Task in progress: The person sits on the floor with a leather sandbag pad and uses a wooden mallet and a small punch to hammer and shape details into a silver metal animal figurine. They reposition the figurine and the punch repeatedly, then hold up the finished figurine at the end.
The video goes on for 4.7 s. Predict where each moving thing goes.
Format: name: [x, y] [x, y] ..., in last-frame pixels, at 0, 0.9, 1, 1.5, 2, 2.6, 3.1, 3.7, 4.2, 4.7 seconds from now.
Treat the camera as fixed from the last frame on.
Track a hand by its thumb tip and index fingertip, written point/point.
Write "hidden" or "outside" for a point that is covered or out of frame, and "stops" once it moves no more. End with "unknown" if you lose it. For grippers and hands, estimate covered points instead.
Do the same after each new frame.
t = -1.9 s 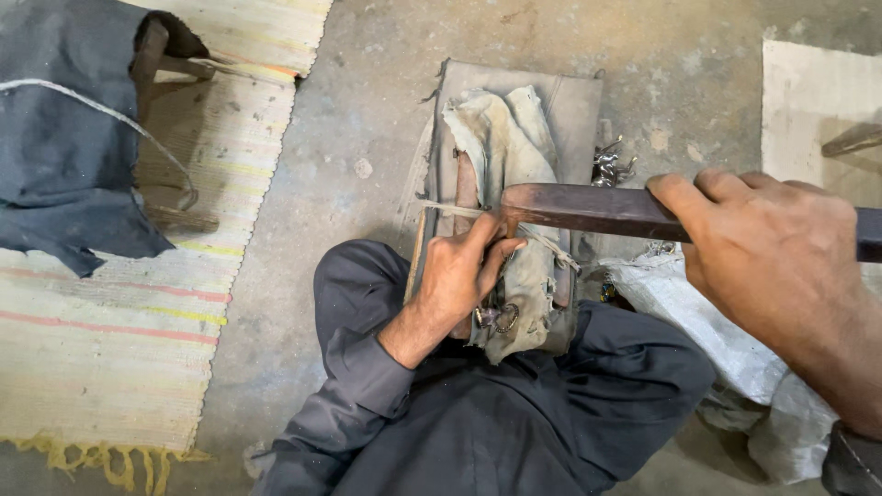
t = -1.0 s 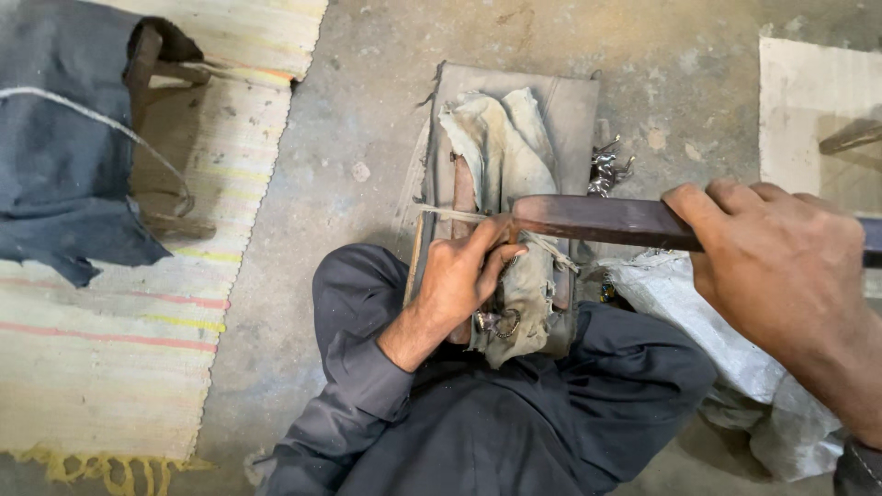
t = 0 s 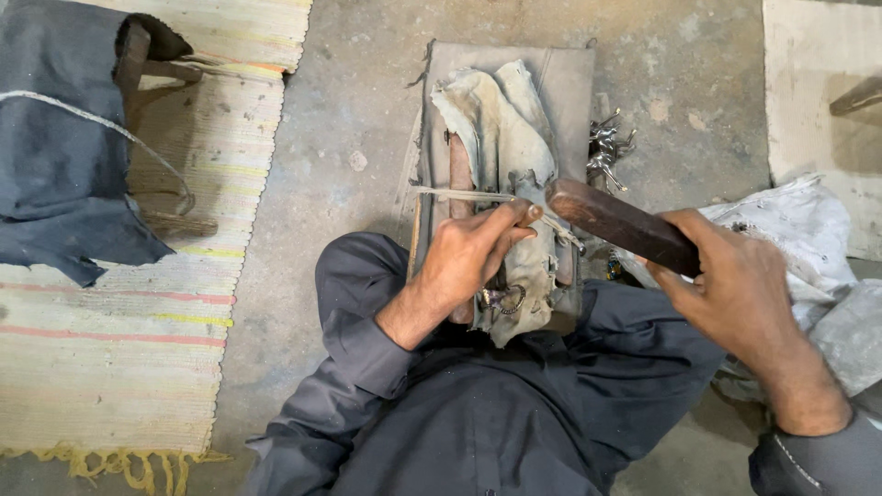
dark wooden mallet bar: [661, 244] [716, 231] [724, 230] [729, 242] hidden hidden hidden hidden hidden hidden
small brown punch: [526, 219] [522, 218] [530, 218] [490, 205] [380, 207] [386, 198] [392, 190] [461, 168] [477, 170] [499, 115]
silver metal animal figurine: [499, 285] [499, 285] [499, 285] [499, 285] [499, 285] [482, 222] [448, 190] [453, 208] [455, 215] [467, 274]
pale cord strap: [489, 197] [489, 197] [489, 197] [489, 197] [489, 197] [482, 190] [445, 148] [468, 174] [483, 182] [520, 163]
worn cream leather rag: [507, 145] [507, 145] [507, 145] [507, 145] [507, 145] [507, 145] [507, 145] [507, 145] [511, 154] [532, 152]
reddish wooden stick: [460, 212] [460, 212] [460, 212] [460, 212] [460, 212] [460, 212] [460, 212] [460, 212] [454, 241] [463, 210]
left hand: [525, 236]/[526, 208] [525, 234]/[522, 208] [521, 235]/[526, 208] [508, 217]/[495, 189] [384, 217]/[389, 210] [433, 161]/[432, 153] [412, 200]/[407, 183] [485, 202]/[453, 157] [492, 193]/[455, 164] [513, 141]/[481, 108]
right hand: [651, 263]/[661, 224] [705, 243]/[689, 202] [707, 248]/[697, 205] [709, 263]/[695, 217] [590, 346]/[610, 307] [495, 327]/[544, 213] [502, 288]/[525, 209] [520, 295]/[541, 228] [529, 310]/[557, 236] [499, 350]/[521, 287]

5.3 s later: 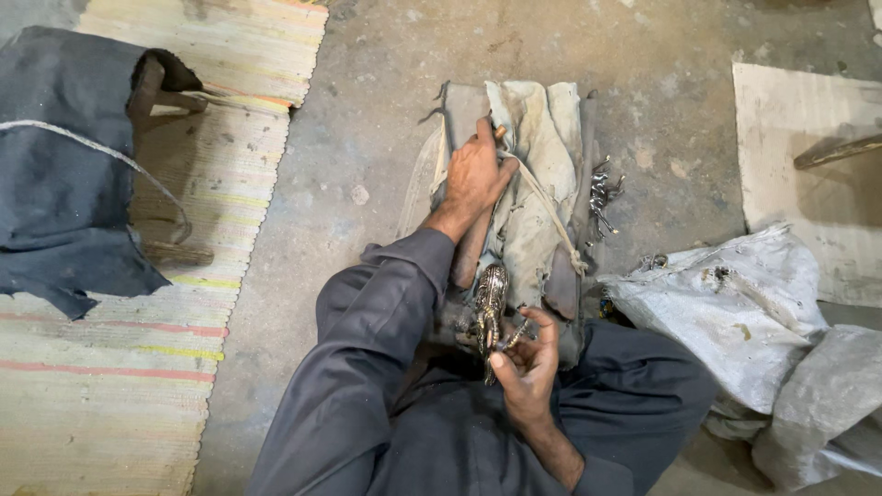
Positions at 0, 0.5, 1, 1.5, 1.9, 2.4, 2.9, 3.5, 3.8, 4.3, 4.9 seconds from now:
dark wooden mallet bar: hidden hidden hidden hidden hidden hidden hidden hidden hidden [601, 322] [629, 315]
small brown punch: [499, 134] [499, 135] hidden hidden hidden hidden hidden [387, 242] [419, 246] [440, 250] [494, 252]
pale cord strap: [540, 196] [540, 196] [527, 333] [472, 357] [482, 366] [485, 373] [488, 367] stops
reddish wooden stick: [474, 237] [476, 239] [481, 206] stops
left hand: [517, 159]/[487, 120] [518, 158]/[490, 121] [493, 357]/[487, 351] [370, 271]/[373, 253] [453, 265]/[460, 245] [452, 245]/[452, 227] [447, 237]/[443, 223] [403, 258]/[396, 237] [435, 263]/[433, 244] [461, 272]/[455, 247] [506, 273]/[488, 246]
right hand: [494, 354]/[524, 312] [482, 366]/[514, 317] [486, 369]/[572, 307] [478, 373]/[510, 318] [477, 379]/[507, 326] [480, 384]/[507, 332] [481, 379]/[511, 328] [614, 277]/[622, 265] [544, 304]/[555, 288] [621, 268]/[594, 271] [625, 311]/[611, 292]

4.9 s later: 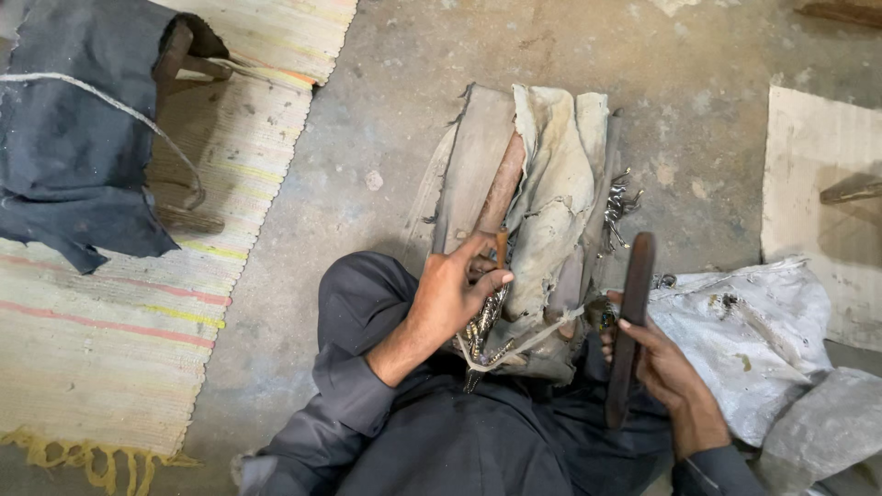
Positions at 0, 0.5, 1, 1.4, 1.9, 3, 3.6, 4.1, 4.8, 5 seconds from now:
dark wooden mallet bar: [630, 331] [614, 260] [658, 228] [660, 233] [663, 237] [647, 243] [676, 257] [661, 250] [662, 274] [665, 284]
small brown punch: [502, 254] [508, 257] [511, 255] [512, 255] [512, 256] [515, 268] [517, 269] [520, 269] [512, 278] [517, 286]
left hand: [511, 276]/[496, 247] [512, 279]/[499, 248] [516, 279]/[502, 251] [518, 279]/[505, 253] [518, 279]/[506, 253] [518, 293]/[515, 257] [518, 295]/[512, 263] [520, 295]/[513, 264] [513, 301]/[513, 271] [518, 304]/[520, 274]
right hand: [626, 327]/[614, 306] [594, 281]/[601, 237] [634, 244]/[629, 212] [641, 252]/[636, 221] [650, 257]/[640, 227] [637, 262]/[650, 226] [663, 268]/[658, 241] [658, 275]/[667, 248] [638, 292]/[645, 266] [649, 296]/[645, 265]

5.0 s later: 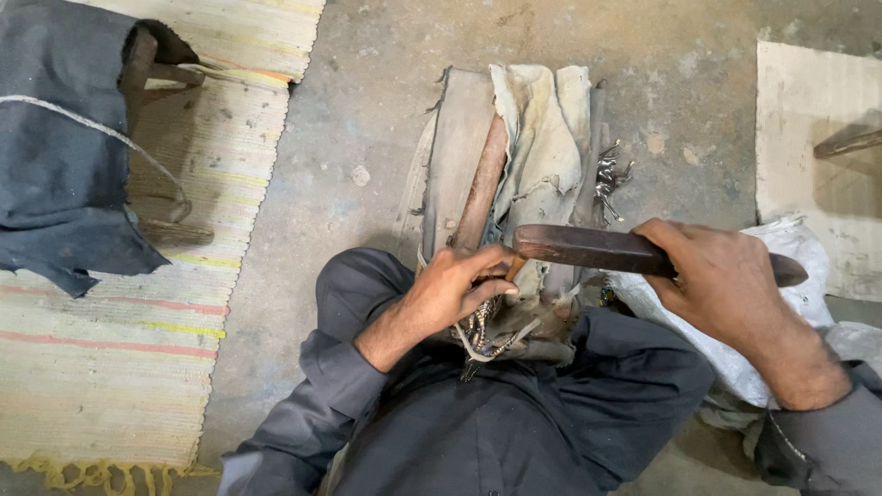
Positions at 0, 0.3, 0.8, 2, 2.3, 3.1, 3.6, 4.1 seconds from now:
dark wooden mallet bar: [661, 256] [679, 254] [676, 262] [649, 262] [653, 259] [646, 266] [646, 265] [665, 268]
right hand: [646, 270]/[640, 239] [666, 267]/[666, 238] [669, 272]/[662, 249] [621, 278]/[636, 256] [635, 274]/[638, 249] [620, 281]/[636, 260] [646, 274]/[649, 253] [659, 283]/[648, 254]

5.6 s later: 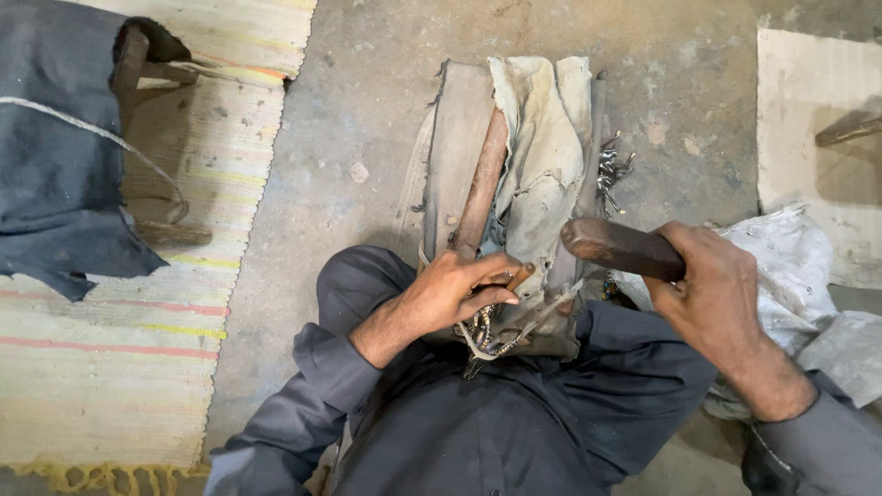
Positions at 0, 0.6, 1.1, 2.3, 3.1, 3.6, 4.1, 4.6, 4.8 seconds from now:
small brown punch: [520, 278] [516, 278] [509, 272] [399, 234] [385, 186] [432, 396] [485, 407] [435, 276] [421, 279]
silver metal animal figurine: [482, 325] [482, 325] [482, 325] [482, 325] [483, 302] [475, 331] [510, 286] [484, 292] [484, 307]
pale cord strap: [484, 357] [484, 357] [484, 357] [484, 357] [485, 354] [459, 418] [505, 407] [470, 296] [465, 300]
left hand: [516, 301]/[517, 269] [515, 300]/[516, 270] [509, 295]/[516, 257] [402, 243]/[405, 236] [402, 164]/[393, 177] [425, 398]/[431, 397] [497, 416]/[495, 400] [454, 274]/[451, 272] [442, 275]/[441, 275]
right hand: [648, 265]/[654, 243] [654, 275]/[646, 245] [661, 259]/[662, 233] [585, 330]/[593, 315] [508, 308]/[491, 255] [513, 312]/[500, 286] [519, 269]/[560, 257] [505, 276]/[513, 249] [495, 275]/[506, 247]

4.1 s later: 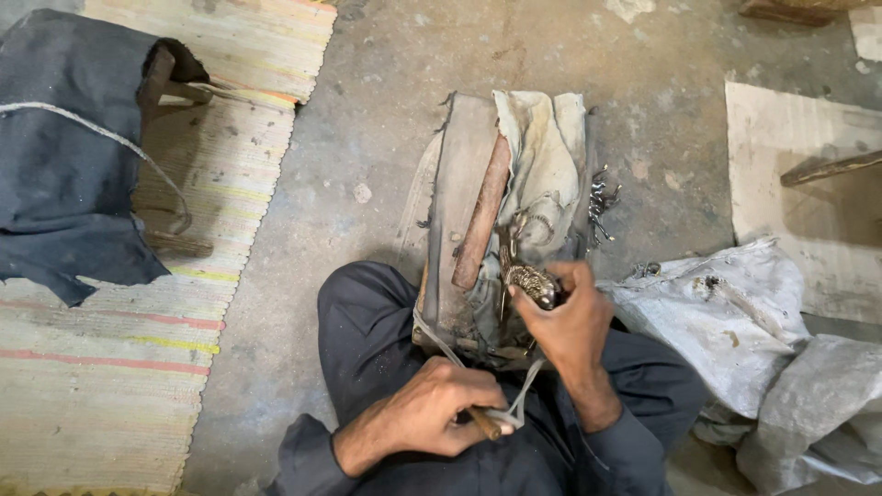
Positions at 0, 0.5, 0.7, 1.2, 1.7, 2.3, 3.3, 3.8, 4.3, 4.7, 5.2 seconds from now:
small brown punch: [484, 422] [435, 293] [420, 296] [402, 296] [354, 221] hidden hidden [392, 250] [312, 332] [320, 426] [329, 430]
silver metal animal figurine: [526, 280] [505, 282] [509, 288] [493, 288] [487, 284] [492, 277] [497, 276] [496, 278] [473, 283] [453, 293] [452, 294]
pale cord strap: [507, 416] [478, 302] [473, 306] [461, 307] [435, 279] [468, 309] [463, 307] [472, 310] stops
left hand: [496, 430]/[494, 414] [453, 291]/[450, 289] [442, 292]/[440, 292] [424, 305]/[421, 303] [366, 226]/[365, 218] [461, 218]/[460, 211] [448, 237]/[445, 227] [402, 246]/[404, 233] [314, 343]/[311, 329] [319, 438]/[317, 412] [346, 465]/[330, 460]
right hand: [516, 287]/[556, 277] [504, 293]/[511, 268] [494, 292]/[505, 265] [471, 323]/[488, 263] [482, 310]/[491, 267] [486, 307]/[492, 266] [480, 310]/[488, 266] [470, 327]/[499, 260] [487, 332]/[513, 261] [500, 327]/[526, 254] [498, 327]/[525, 251]

